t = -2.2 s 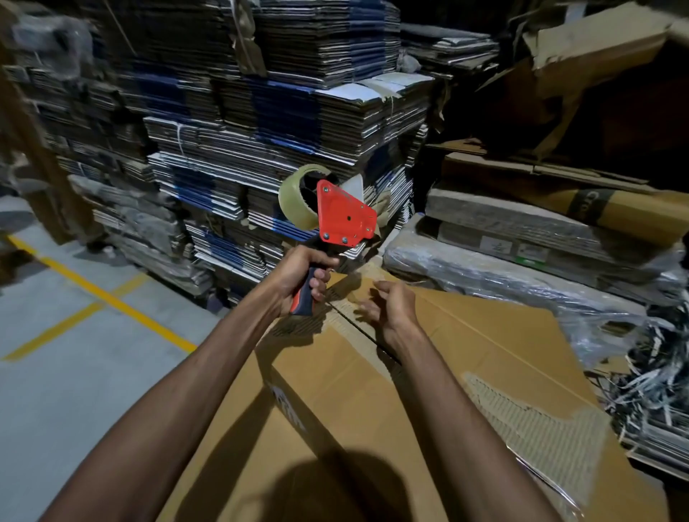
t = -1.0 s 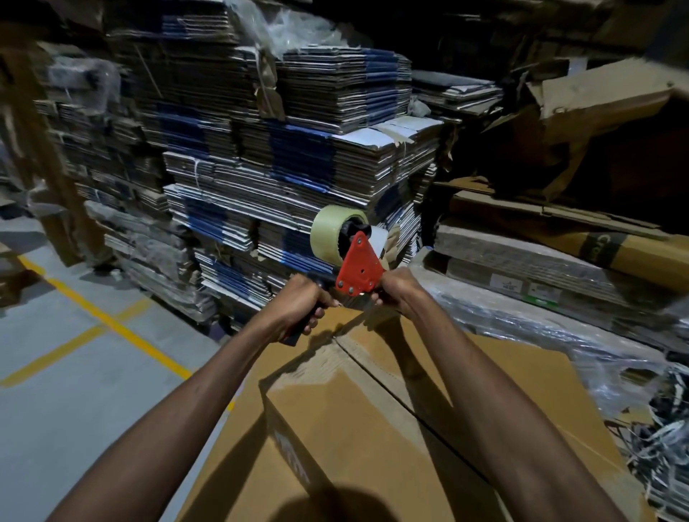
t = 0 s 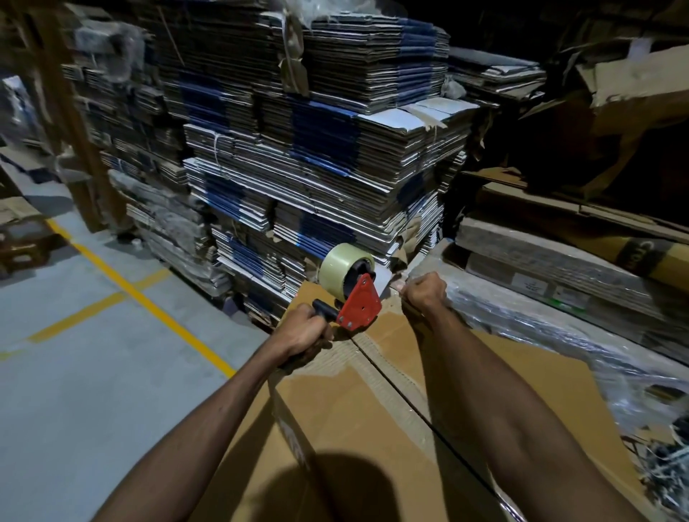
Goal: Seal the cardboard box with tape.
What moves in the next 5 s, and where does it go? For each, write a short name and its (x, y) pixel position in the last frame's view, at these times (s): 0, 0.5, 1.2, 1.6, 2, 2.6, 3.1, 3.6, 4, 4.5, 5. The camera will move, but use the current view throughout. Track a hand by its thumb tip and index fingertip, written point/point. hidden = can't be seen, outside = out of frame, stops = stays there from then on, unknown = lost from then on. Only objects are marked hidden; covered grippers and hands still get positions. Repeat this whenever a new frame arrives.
red tape dispenser: (349, 295) (349, 299) (348, 299) (346, 300) (347, 299) (302, 321) (277, 329) (290, 331) (279, 342) (239, 374) (249, 374)
brown cardboard box with torn surface: (415, 425) (415, 425) (415, 425) (415, 425) (415, 425) (421, 440) (413, 441) (438, 486) (433, 495) (422, 499) (426, 513)
left hand: (323, 333)/(326, 342) (327, 333)/(328, 340) (323, 328)/(328, 339) (323, 328)/(326, 339) (324, 325)/(326, 340) (269, 358)/(269, 361) (241, 375)/(240, 381) (238, 381)/(227, 388) (215, 389)/(207, 399) (163, 437)/(162, 433) (190, 432)/(174, 432)
right hand: (399, 288)/(405, 290) (403, 297)/(412, 300) (382, 292)/(395, 310) (375, 297)/(392, 302) (379, 306)/(394, 307) (372, 306)/(396, 312) (372, 313)/(384, 299) (263, 414)/(316, 341) (270, 404)/(315, 343) (269, 404)/(312, 343) (179, 406)/(273, 346)

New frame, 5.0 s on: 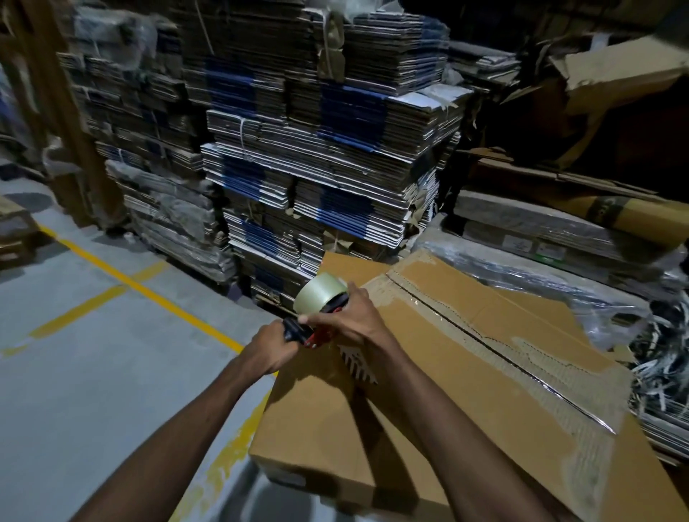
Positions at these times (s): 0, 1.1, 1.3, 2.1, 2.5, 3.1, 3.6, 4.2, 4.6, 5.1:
red tape dispenser: (318, 310) (298, 341) stops
brown cardboard box with torn surface: (484, 366) (489, 365) (490, 360) (500, 358) (505, 346) (468, 334) (458, 335) (466, 330) (461, 328) (454, 322)
left hand: (290, 346)/(283, 343) (297, 361)/(300, 362) (316, 376)/(312, 376) (346, 294)/(354, 303) (364, 274)/(368, 278) (366, 255)/(360, 258) (384, 255)/(382, 268) (389, 254)/(389, 265) stops
right hand: (301, 313)/(343, 282) (358, 347)/(349, 305) (360, 348)/(350, 304) (372, 323)/(366, 295) (385, 293)/(382, 274) (382, 271)/(380, 254) (392, 252)/(393, 263) (406, 253)/(409, 259) (425, 246)/(431, 263) (443, 240)/(450, 262)

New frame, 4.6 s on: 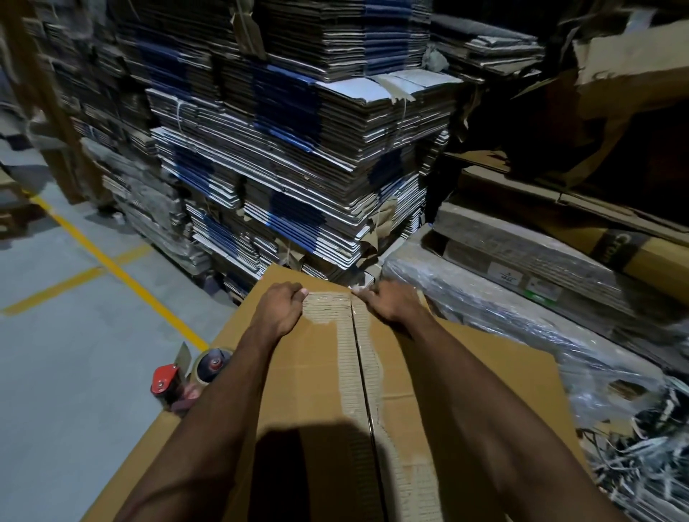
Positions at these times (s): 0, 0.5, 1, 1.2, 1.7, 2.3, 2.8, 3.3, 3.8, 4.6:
brown cardboard box with torn surface: (366, 409) (362, 396) (361, 398) (362, 399) (364, 404) (363, 414) (368, 412) (370, 417) (373, 460) outside
left hand: (304, 289)/(300, 302) (305, 289)/(298, 303) (303, 288)/(294, 305) (302, 288)/(303, 299) (294, 288)/(291, 302) (325, 301)/(332, 290) (340, 293)/(337, 291) (339, 292)/(340, 291) (315, 365)/(303, 337) outside
right hand: (351, 284)/(367, 301) (380, 274)/(393, 301) (397, 279)/(393, 293) (401, 281)/(393, 290) (401, 281)/(399, 292) (360, 297)/(354, 299) (355, 291)/(358, 290) (390, 283)/(395, 286) (418, 356)/(429, 328) outside/(489, 508)

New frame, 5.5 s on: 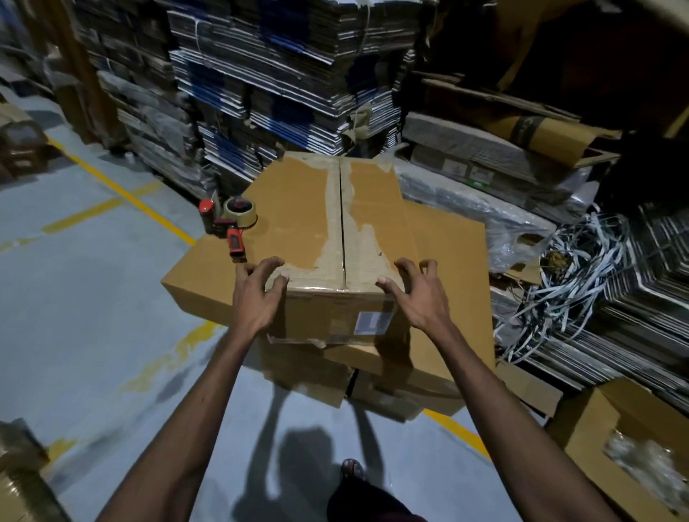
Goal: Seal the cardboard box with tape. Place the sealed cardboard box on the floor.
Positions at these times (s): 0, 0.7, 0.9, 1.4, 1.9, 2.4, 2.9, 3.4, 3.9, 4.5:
brown cardboard box with torn surface: (341, 242) (339, 238) (340, 238) (315, 310) outside outside outside outside outside outside
left hand: (284, 276)/(283, 264) (307, 208)/(294, 199) (310, 210)/(294, 197) (267, 331)/(226, 308) outside outside outside outside outside outside
right hand: (381, 278)/(398, 262) (370, 210)/(383, 197) (369, 211)/(381, 197) (346, 282)/(347, 235) outside/(181, 485) outside outside outside outside outside

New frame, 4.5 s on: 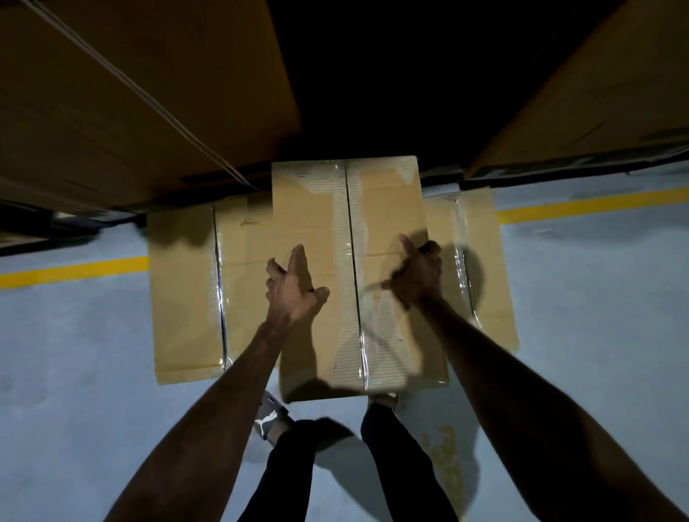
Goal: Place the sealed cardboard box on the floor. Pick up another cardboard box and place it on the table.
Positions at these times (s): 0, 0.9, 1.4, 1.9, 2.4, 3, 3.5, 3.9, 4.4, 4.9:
left hand: (328, 293)/(301, 249) (308, 356)/(289, 307) outside outside outside outside outside outside outside outside
right hand: (371, 291)/(401, 238) (357, 359)/(373, 305) outside outside outside outside outside outside outside outside

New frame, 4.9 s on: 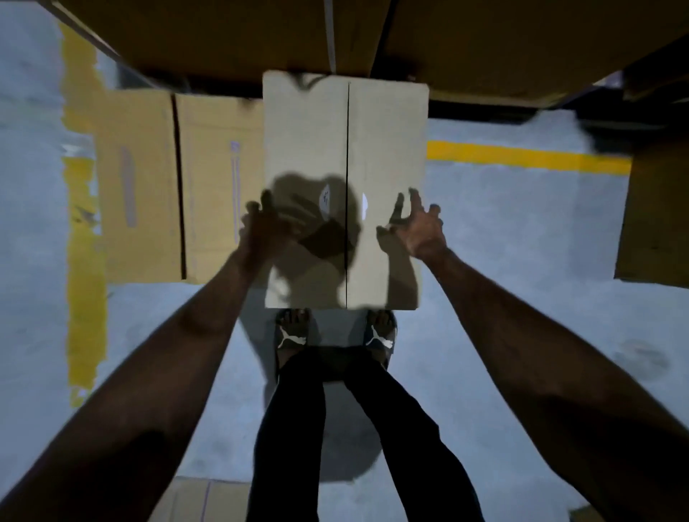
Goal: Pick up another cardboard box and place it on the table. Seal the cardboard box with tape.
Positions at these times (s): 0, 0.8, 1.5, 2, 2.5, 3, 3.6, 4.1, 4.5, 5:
pale cardboard box with white sticker: (347, 194) (460, 270) outside hidden hidden outside outside outside outside outside
left hand: (292, 222)/(266, 199) (463, 261)/(416, 197) unknown
right hand: (384, 226)/(413, 193) (589, 339)/(659, 310) unknown

